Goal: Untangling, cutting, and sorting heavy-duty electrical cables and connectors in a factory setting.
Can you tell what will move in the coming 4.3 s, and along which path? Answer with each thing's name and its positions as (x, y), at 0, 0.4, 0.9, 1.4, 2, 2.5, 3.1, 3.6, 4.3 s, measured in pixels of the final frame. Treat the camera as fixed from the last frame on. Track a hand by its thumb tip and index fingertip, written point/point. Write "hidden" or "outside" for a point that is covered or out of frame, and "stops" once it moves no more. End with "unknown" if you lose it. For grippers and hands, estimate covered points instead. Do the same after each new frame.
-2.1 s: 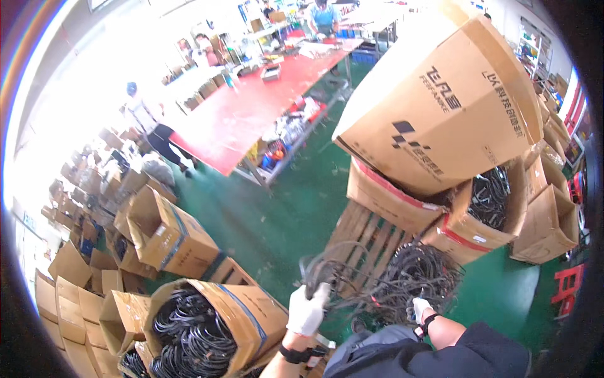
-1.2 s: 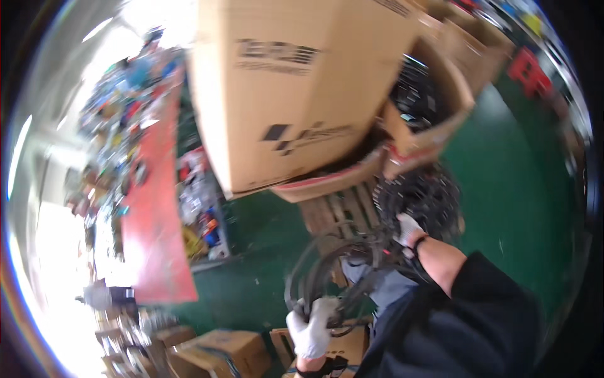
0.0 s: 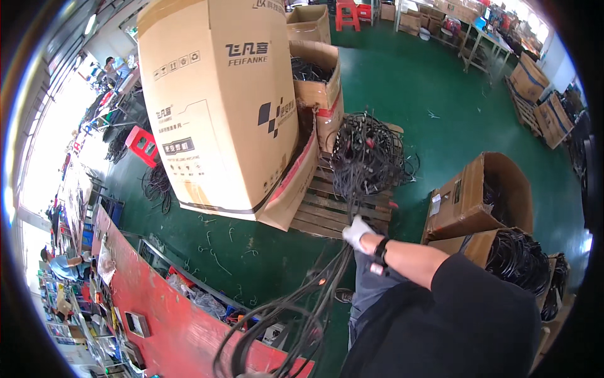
bundle of black cables: (278, 331) (280, 358) (277, 366) (226, 368) (266, 316) (272, 302) (277, 305) (305, 310) (340, 324)
blue-handled cutting pliers: hidden hidden hidden (326, 253) (374, 233) (382, 227) (380, 229) (336, 250) (332, 280)
left hand: (246, 371)/outside outside outside outside (235, 322)/(246, 327) (248, 307)/(257, 309) (265, 313)/(270, 313) (317, 344)/(316, 339) (344, 363)/(338, 353)
right hand: (347, 230)/(354, 224) (346, 260)/(348, 258) (343, 237)/(346, 235) (319, 273)/(325, 256) (372, 241)/(374, 239) (380, 235)/(379, 232) (377, 243)/(380, 240) (333, 258)/(334, 258) (340, 289)/(342, 288)

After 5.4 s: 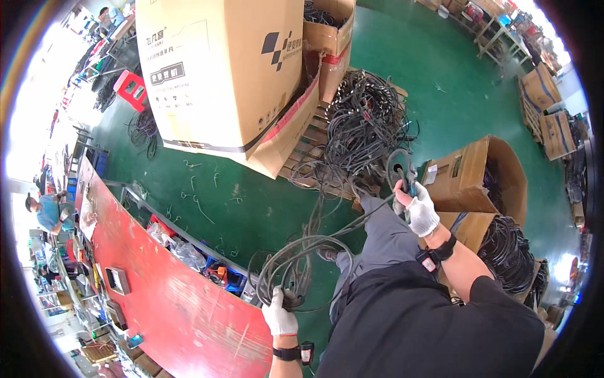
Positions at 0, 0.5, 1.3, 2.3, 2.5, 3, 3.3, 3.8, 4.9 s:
bundle of black cables: (297, 266) (301, 281) (269, 296) (296, 247) (295, 247) (294, 250) (288, 253) (263, 260) (169, 335)
blue-handled cutting pliers: (409, 183) (448, 191) (321, 220) (336, 154) (331, 150) (339, 156) (356, 155) (376, 163) (318, 200)
left hand: (275, 288)/(277, 287) (274, 294)/(279, 294) (232, 325)/(249, 334) (252, 284)/(265, 284) (253, 284)/(264, 283) (256, 276)/(267, 275) (256, 262)/(262, 269) (221, 275)/(230, 275) outside/(128, 376)
right hand: (397, 192)/(397, 189) (429, 195)/(426, 186) (319, 227)/(320, 232) (339, 158)/(341, 153) (333, 153)/(336, 146) (338, 159)/(339, 151) (350, 157)/(350, 155) (371, 169)/(371, 170) (314, 198)/(313, 201)

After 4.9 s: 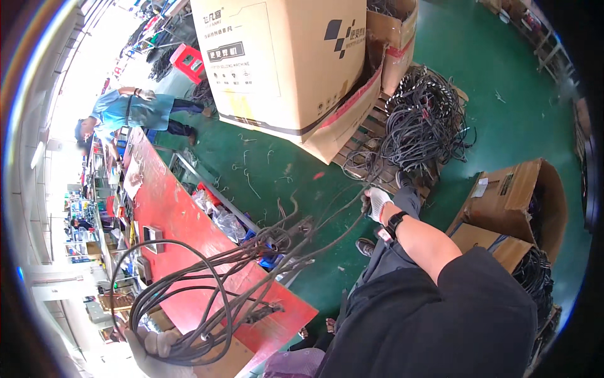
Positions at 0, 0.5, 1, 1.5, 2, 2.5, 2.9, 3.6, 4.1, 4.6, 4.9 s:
bundle of black cables: (193, 298) (235, 279) (259, 254) (265, 246) (269, 251) (290, 226) (274, 179) (269, 157) stops
blue-handled cutting pliers: (368, 192) (413, 158) (489, 161) (435, 185) (296, 224) (295, 212) (247, 177) (245, 165) (283, 202) (286, 165) (284, 163)
black cable with red connector: hidden hidden hidden hidden hidden hidden hidden (229, 175) (259, 175) (277, 173) (273, 160)
left hand: (136, 334)/(141, 329) (172, 294)/(184, 291) (199, 282)/(205, 278) (202, 275)/(207, 265) (205, 257)/(211, 246) (229, 220)/(233, 211) (196, 162)/(210, 167) (251, 191)/(266, 196) (265, 174)/(266, 175) (278, 187)/(284, 189) (284, 198)/(285, 198)
right hand: (365, 190)/(363, 192) (403, 160)/(405, 165) (486, 141)/(486, 151) (437, 191)/(442, 186) (296, 232)/(288, 226) (290, 224)/(292, 221) (242, 185)/(246, 184) (240, 177)/(241, 178) (273, 213)/(278, 211) (279, 167)/(284, 175) (275, 176)/(280, 171)

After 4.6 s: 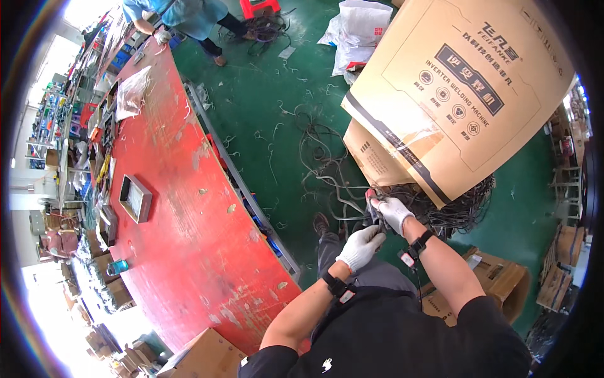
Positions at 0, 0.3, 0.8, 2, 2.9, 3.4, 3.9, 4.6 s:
blue-handled cutting pliers: (379, 200) (382, 199) hidden hidden (341, 220) (362, 223) (240, 251) hidden
black cable with red connector: (373, 208) (370, 189) (329, 162) (335, 208) (312, 192) (189, 220) (398, 194) (203, 170)
left hand: (383, 234)/(384, 236) (376, 244)/(370, 239) (355, 209)/(352, 195) (168, 168)/(193, 189) (259, 187)/(270, 198) (95, 168)/(123, 183) (328, 202)/(330, 196) (111, 152)/(122, 134)
right hand: (371, 200)/(370, 208) (364, 208)/(367, 201) (336, 194)/(343, 168) (351, 322)/(351, 289) (344, 242)/(338, 227) (366, 235)/(367, 228) (248, 303)/(241, 256) (387, 234)/(371, 200)

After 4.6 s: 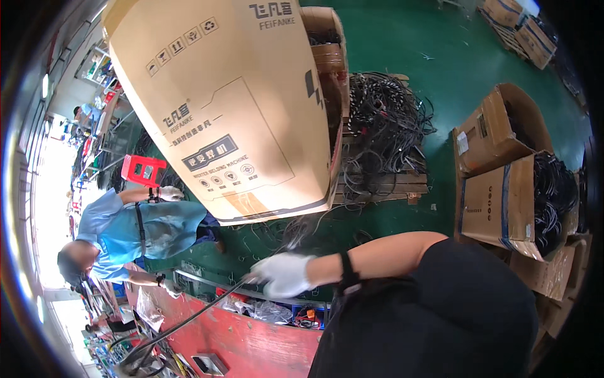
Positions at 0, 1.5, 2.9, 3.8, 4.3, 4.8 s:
blue-handled cutting pliers: hidden (300, 255) (315, 239) (272, 256) (216, 290) (211, 280)
black cable with red connector: (165, 335) (148, 330) (201, 345) (204, 323) (217, 297) (217, 284)
left hand: (148, 348)/(147, 340) (110, 333)/(115, 329) (167, 362)/(170, 356) (211, 333)/(213, 323) (221, 312)/(220, 304) (241, 294)/(232, 292)
right hand: (270, 289)/(246, 280) (301, 262)/(299, 252) (319, 246)/(315, 239) (268, 265)/(271, 266) (214, 297)/(222, 301) (209, 285)/(215, 289)

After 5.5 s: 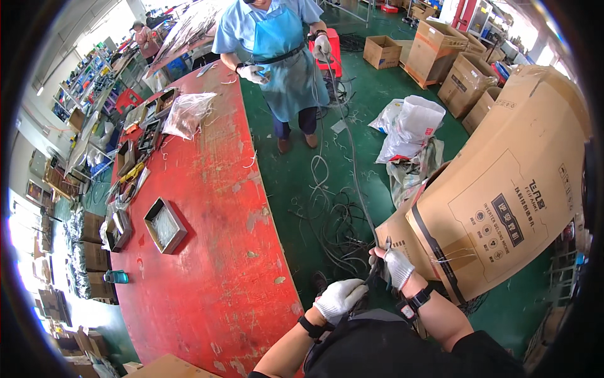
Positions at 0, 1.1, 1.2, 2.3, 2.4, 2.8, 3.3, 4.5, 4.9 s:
blue-handled cutting pliers: (388, 253) (393, 262) (394, 260) (392, 263) (392, 263) (391, 262) (401, 279) (408, 327) (423, 324)
black cable with red connector: (376, 265) (375, 271) (375, 270) (375, 272) (375, 272) (334, 261) (316, 244) hidden hidden
left hand: (363, 288)/(364, 286) (364, 290)/(365, 286) (364, 291)/(365, 286) (364, 292)/(364, 286) (363, 292)/(363, 286) (341, 264)/(342, 258) (325, 236)/(326, 231) (322, 302)/(317, 300) (324, 322)/(319, 320)
right hand: (377, 248)/(371, 254) (380, 262)/(372, 262) (380, 262)/(372, 262) (379, 264)/(372, 263) (379, 264)/(371, 263) (379, 261)/(373, 260) (399, 268)/(394, 266) (408, 324)/(406, 322) (420, 326)/(418, 325)

